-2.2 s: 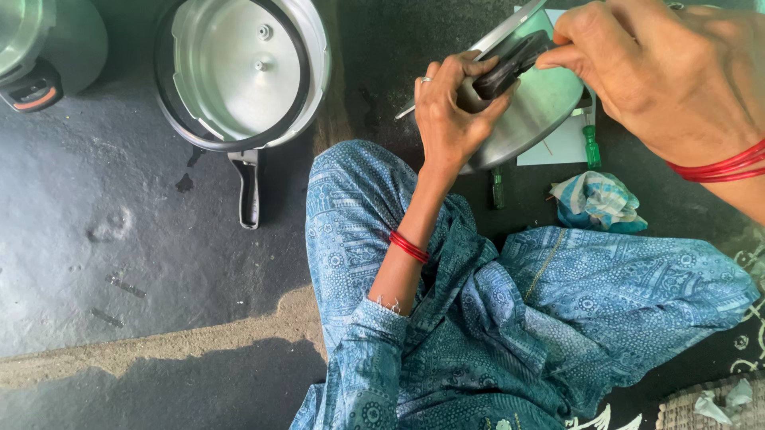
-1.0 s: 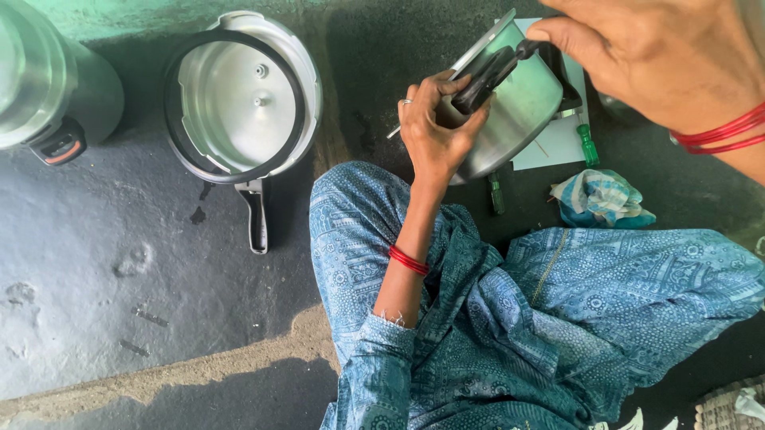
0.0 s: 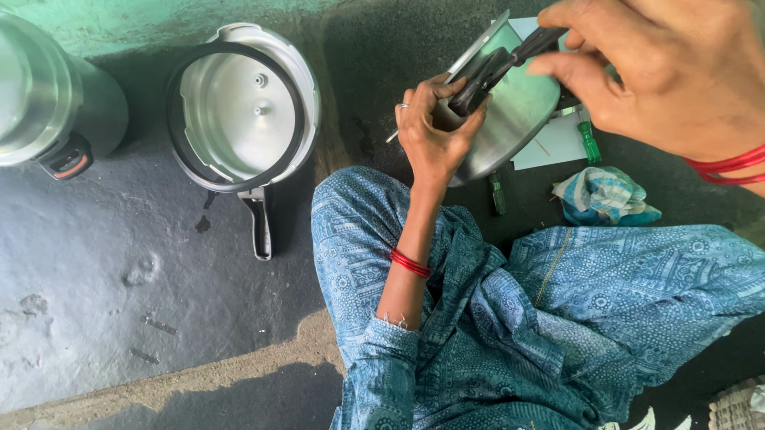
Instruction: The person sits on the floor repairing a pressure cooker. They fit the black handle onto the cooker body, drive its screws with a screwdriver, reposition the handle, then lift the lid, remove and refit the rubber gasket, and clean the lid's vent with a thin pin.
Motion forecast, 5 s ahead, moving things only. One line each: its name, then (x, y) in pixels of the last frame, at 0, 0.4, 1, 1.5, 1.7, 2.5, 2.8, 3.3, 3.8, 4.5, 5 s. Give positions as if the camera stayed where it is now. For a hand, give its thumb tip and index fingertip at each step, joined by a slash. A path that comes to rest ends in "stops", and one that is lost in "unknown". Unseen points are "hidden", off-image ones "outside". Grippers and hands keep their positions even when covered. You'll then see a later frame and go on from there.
black-handled screwdriver: (528, 48) (532, 34) (539, 60) (526, 65) (509, 77) (528, 64) (536, 59) (534, 69) (534, 82) (528, 69) (542, 69)
right hand: (548, 64)/(564, 41) (567, 26)/(577, 20) (537, 78)/(584, 58) (539, 51)/(579, 29) (537, 77)/(569, 45) (532, 55)/(555, 34) (562, 61)/(562, 39) (532, 69)/(589, 43) (557, 98)/(548, 74) (551, 55)/(589, 43) (570, 61)/(585, 45)

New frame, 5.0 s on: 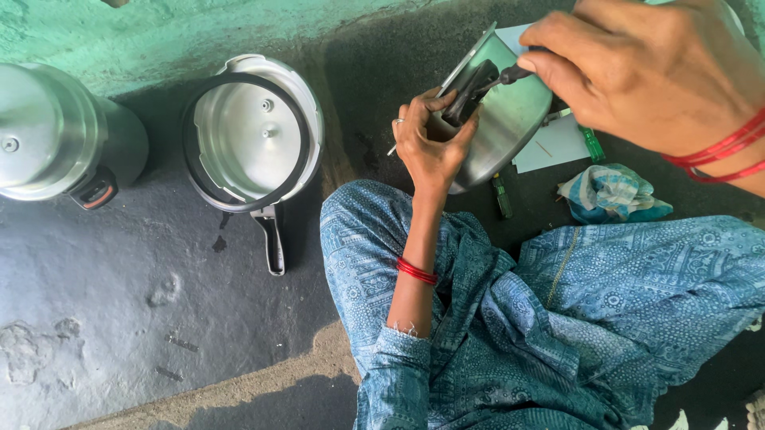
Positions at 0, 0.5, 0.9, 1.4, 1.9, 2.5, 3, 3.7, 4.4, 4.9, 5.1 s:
black-handled screwdriver: (514, 74) (500, 82) (508, 80) (512, 67) (511, 60) (509, 81) (507, 78) (504, 75) (542, 62) (529, 64) (529, 62)
right hand: (538, 65)/(551, 49) (522, 81)/(538, 57) (528, 82)/(587, 54) (527, 81)/(544, 59) (525, 66)/(536, 38) (552, 87)/(499, 73) (541, 98)/(539, 86) (526, 67)/(574, 71) (581, 61)/(528, 53) (565, 62)/(520, 52) (565, 64)/(515, 47)

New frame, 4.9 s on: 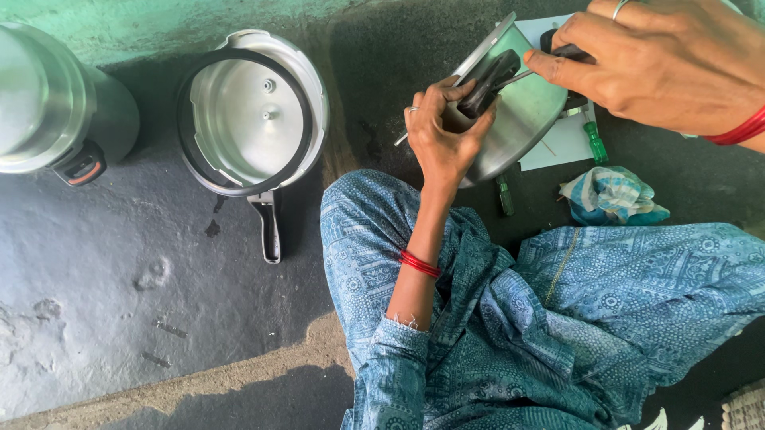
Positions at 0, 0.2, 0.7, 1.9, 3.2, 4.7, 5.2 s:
aluminium pressure cooker body: (502, 104) (502, 103) (493, 102) (498, 103) (487, 102) (499, 119) (504, 90)
black-handled screwdriver: (550, 60) (550, 58) hidden (533, 81) (492, 84) (520, 207) (520, 207)
short black side handle: (488, 84) (488, 83) (485, 85) (479, 87) (477, 87) (491, 106) (588, 35)
left hand: (492, 108)/(467, 92) (492, 107)/(466, 91) (490, 109)/(466, 93) (487, 108)/(460, 94) (486, 108)/(460, 91) (511, 126)/(463, 105) (546, 201)/(536, 128)
right hand: (588, 60)/(542, 46) (587, 62)/(537, 41) (546, 60)/(574, 60) (554, 74)/(517, 66) (513, 78)/(521, 65) (515, 89)/(507, 79) (597, 44)/(599, 41)

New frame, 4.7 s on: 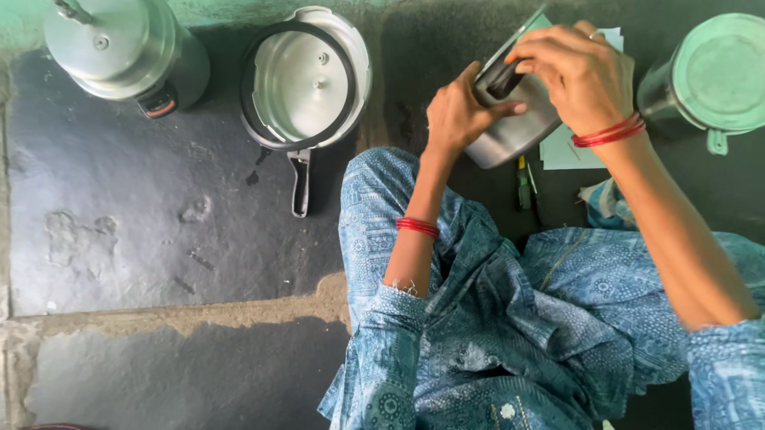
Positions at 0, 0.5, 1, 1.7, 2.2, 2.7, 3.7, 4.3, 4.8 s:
aluminium pressure cooker body: (514, 96) (524, 74) (525, 65) (487, 61) (492, 58) (511, 83) (483, 86) (488, 80) (488, 94)
long black cooker handle: hidden hidden hidden (580, 90) (591, 81) (644, 58) (605, 80) (613, 79) (597, 69)
short black side handle: (504, 78) (607, 24) hidden hidden hidden hidden hidden hidden hidden
left hand: (526, 107)/(485, 86) (558, 189)/(553, 115) (485, 142)/(497, 130) (499, 124)/(508, 112) (491, 120)/(498, 111) (510, 66)/(504, 55) (510, 78)/(526, 34) (520, 69)/(518, 63) (493, 64)/(494, 64)
right hand: (528, 63)/(521, 53) (614, 32)/(619, 31) unknown

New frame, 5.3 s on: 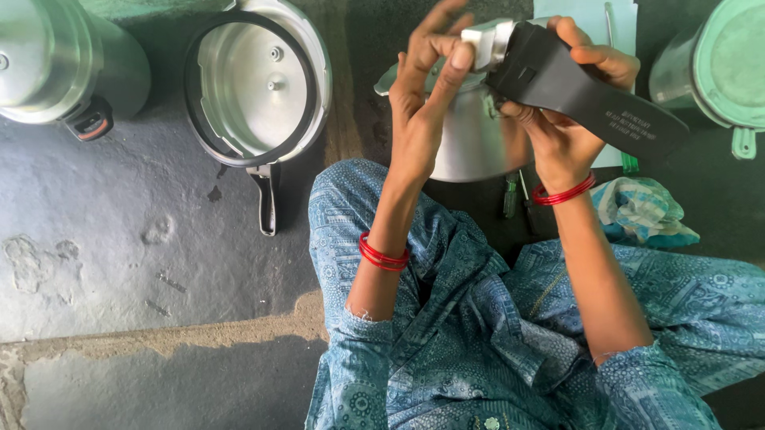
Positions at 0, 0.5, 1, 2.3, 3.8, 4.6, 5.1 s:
aluminium pressure cooker body: (466, 105) (466, 105) (466, 105) (466, 105) (471, 90) (473, 92) (482, 98)
long black cooker handle: (580, 91) (577, 85) (571, 90) (585, 56) (610, 106) (579, 65) (558, 54)
left hand: (464, 59)/(475, 64) (482, 29)/(492, 45) (494, 20)/(481, 6) (515, 85)/(485, 22) (493, 65)/(493, 21) (525, 102)/(514, 56) (528, 97)/(511, 56)
right hand: (501, 111)/(576, 54) (507, 108)/(582, 48) (504, 107)/(569, 50) (542, 68)/(559, 61) (510, 103)/(556, 69) (512, 111)/(566, 41) (548, 77)/(562, 64)

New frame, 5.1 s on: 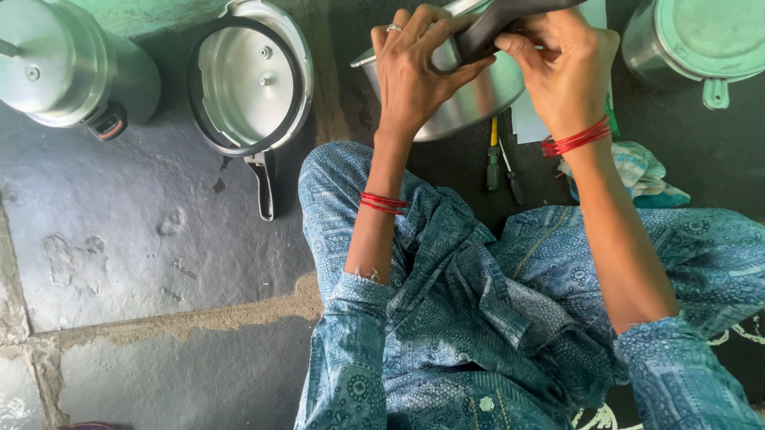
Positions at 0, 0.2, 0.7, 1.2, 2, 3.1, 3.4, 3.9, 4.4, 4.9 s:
aluminium pressure cooker body: (448, 66) (453, 67) (430, 57) (417, 47) (451, 61) (456, 52) (451, 51) (446, 52) stops
black-handled screwdriver: (510, 174) (510, 174) (510, 174) (510, 174) (510, 174) (584, 49) (548, 43) (534, 35) (538, 35) (545, 30)
long black cooker handle: (508, 14) (510, 18) (534, 31) (524, 39) hidden (474, 6) outside (475, 2) stops
left hand: (489, 60)/(465, 21) (488, 62)/(466, 23) (481, 70)/(469, 26) (473, 70)/(461, 20) (487, 32)/(444, 30) (479, 40)/(451, 6) (478, 39)/(453, 2) (478, 39)/(454, 4) (481, 39)/(454, 7) (474, 41)/(447, 5)
right hand: (501, 37)/(513, 23) (503, 40)/(510, 25) (525, 44)/outside (522, 53)/(558, 26) (515, 127)/(519, 120) (597, 36)/(585, 36) (603, 23)/(561, 39) (605, 12)/(558, 30) (592, 18)/(567, 7) (549, 22)/outside

